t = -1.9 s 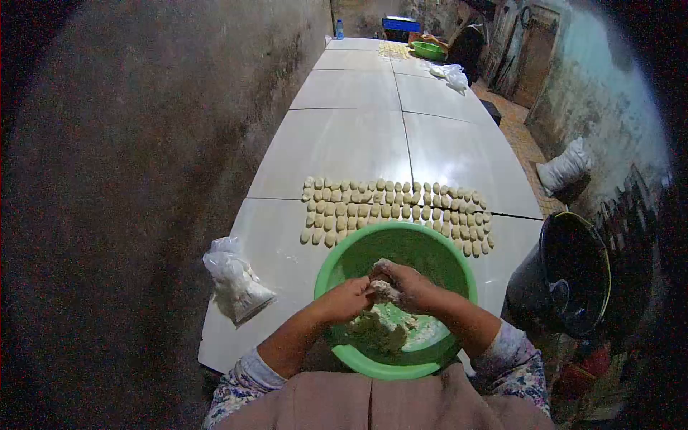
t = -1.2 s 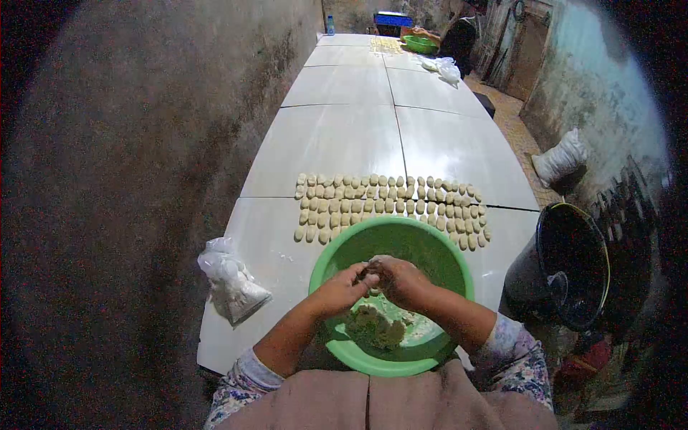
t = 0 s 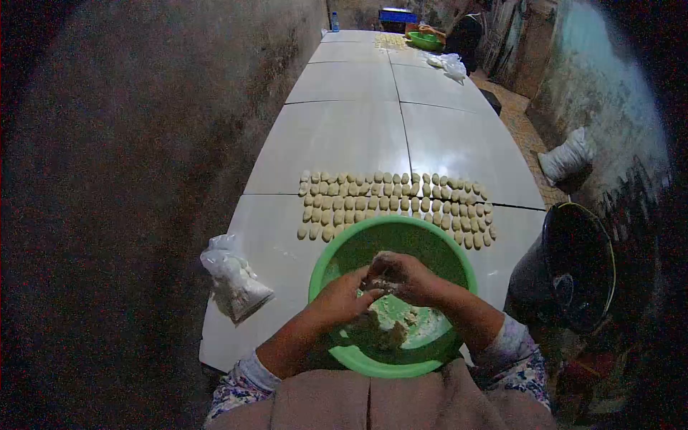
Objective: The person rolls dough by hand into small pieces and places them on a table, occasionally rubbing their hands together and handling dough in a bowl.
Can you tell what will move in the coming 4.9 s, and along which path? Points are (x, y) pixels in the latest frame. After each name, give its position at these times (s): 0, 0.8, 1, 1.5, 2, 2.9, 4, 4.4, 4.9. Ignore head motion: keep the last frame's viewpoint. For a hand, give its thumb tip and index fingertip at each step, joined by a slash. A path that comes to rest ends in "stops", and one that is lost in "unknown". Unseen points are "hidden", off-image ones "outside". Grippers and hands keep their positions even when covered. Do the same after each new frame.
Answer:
left hand: (378, 286)/(370, 265) (368, 300)/(375, 289) (369, 289)/(375, 278) (357, 283)/(369, 269) (362, 267)/(372, 270) (360, 261)/(361, 280) (378, 258)/(413, 237) (364, 251)/(417, 222) (370, 271)/(400, 234)
right hand: (378, 286)/(373, 267) (392, 267)/(380, 256) (387, 265)/(389, 263) (386, 284)/(370, 260) (377, 279)/(374, 254) (397, 260)/(392, 249) (413, 275)/(405, 217) (375, 298)/(373, 260) (363, 295)/(379, 250)

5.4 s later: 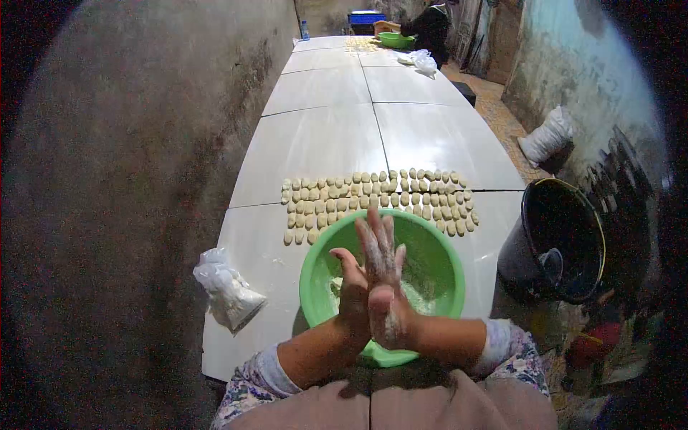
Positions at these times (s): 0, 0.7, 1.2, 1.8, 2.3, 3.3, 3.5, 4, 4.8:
small oval dough piece: hidden hidden (367, 282) (369, 277) (377, 271) (383, 278) stops
left hand: (330, 258)/(360, 219) (332, 251)/(372, 225) (335, 251)/(381, 251) (346, 259)/(376, 254) (373, 272)/(386, 283) (378, 280)/(391, 284) (381, 279)/(388, 288) (388, 285)/(390, 292) (385, 286)/(390, 294)
right hand: (346, 285)/(360, 227) (364, 246)/(365, 202) (394, 256)/(383, 231) (383, 288)/(378, 272) (383, 276)/(387, 269) (387, 256)/(386, 284) (386, 255)/(391, 277) (385, 262)/(385, 279) (380, 278)/(378, 284)

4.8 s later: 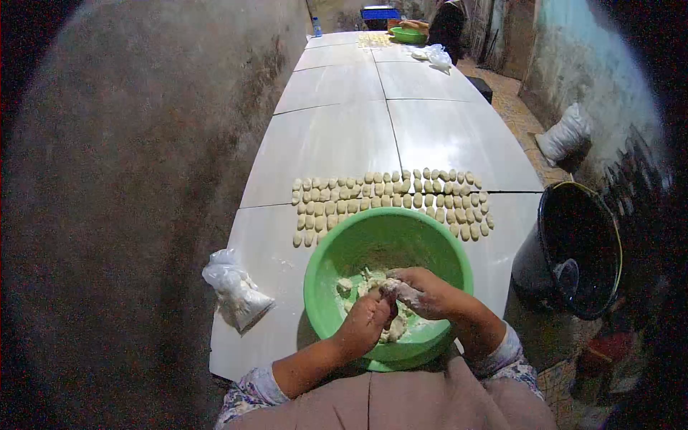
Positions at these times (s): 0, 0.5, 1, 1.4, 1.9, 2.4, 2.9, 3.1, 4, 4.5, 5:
small oval dough piece: (387, 289) (386, 289) (384, 286) (274, 208) (289, 208) stops
small rough dough lump: (344, 286) (344, 286) (344, 286) (344, 286) (344, 286) (360, 276) (376, 266) (396, 278) (395, 286) (402, 299) (399, 285)
left hand: (389, 296)/(395, 304) (378, 288)/(389, 301) (388, 290)/(384, 278) (276, 208)/(272, 209) (292, 207)/(284, 204) (370, 277)/(369, 269) (377, 267)/(378, 265) (393, 279)/(398, 276) (393, 288)/(393, 299) (394, 291)/(404, 313) (392, 287)/(396, 302)
right hand: (384, 288)/(383, 293) (393, 273)/(386, 292) (392, 273)/(384, 288) (421, 273)/(419, 258) (427, 270)/(429, 258) (425, 283)/(429, 260) (427, 288)/(426, 261) (403, 299)/(399, 265) (403, 279)/(397, 275) (413, 289)/(402, 285) (408, 289)/(402, 273)

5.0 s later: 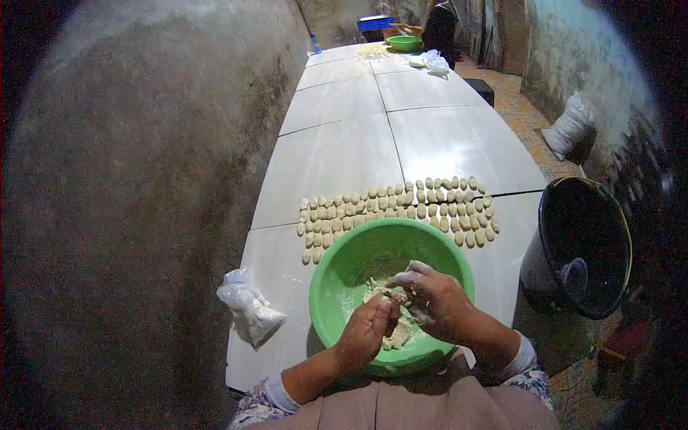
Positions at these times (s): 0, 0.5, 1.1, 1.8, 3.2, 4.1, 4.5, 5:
small rough dough lump: (394, 297) (397, 306) (389, 309) hidden (374, 309) (377, 313) (357, 297) (368, 312)
left hand: (388, 299)/(395, 313) (394, 308)/(401, 317) (381, 310)/(396, 318) (371, 320)/(392, 318) (375, 307)/(386, 307) (373, 313)/(385, 330) (358, 303)/(367, 298) (374, 316)/(389, 327)
right hand: (403, 300)/(398, 285) (402, 301)/(399, 290) (397, 311)/(391, 305) (390, 315)/(385, 309) (386, 299)/(392, 284) (387, 312)/(383, 305) (376, 327)/(355, 303) (380, 319)/(369, 299)

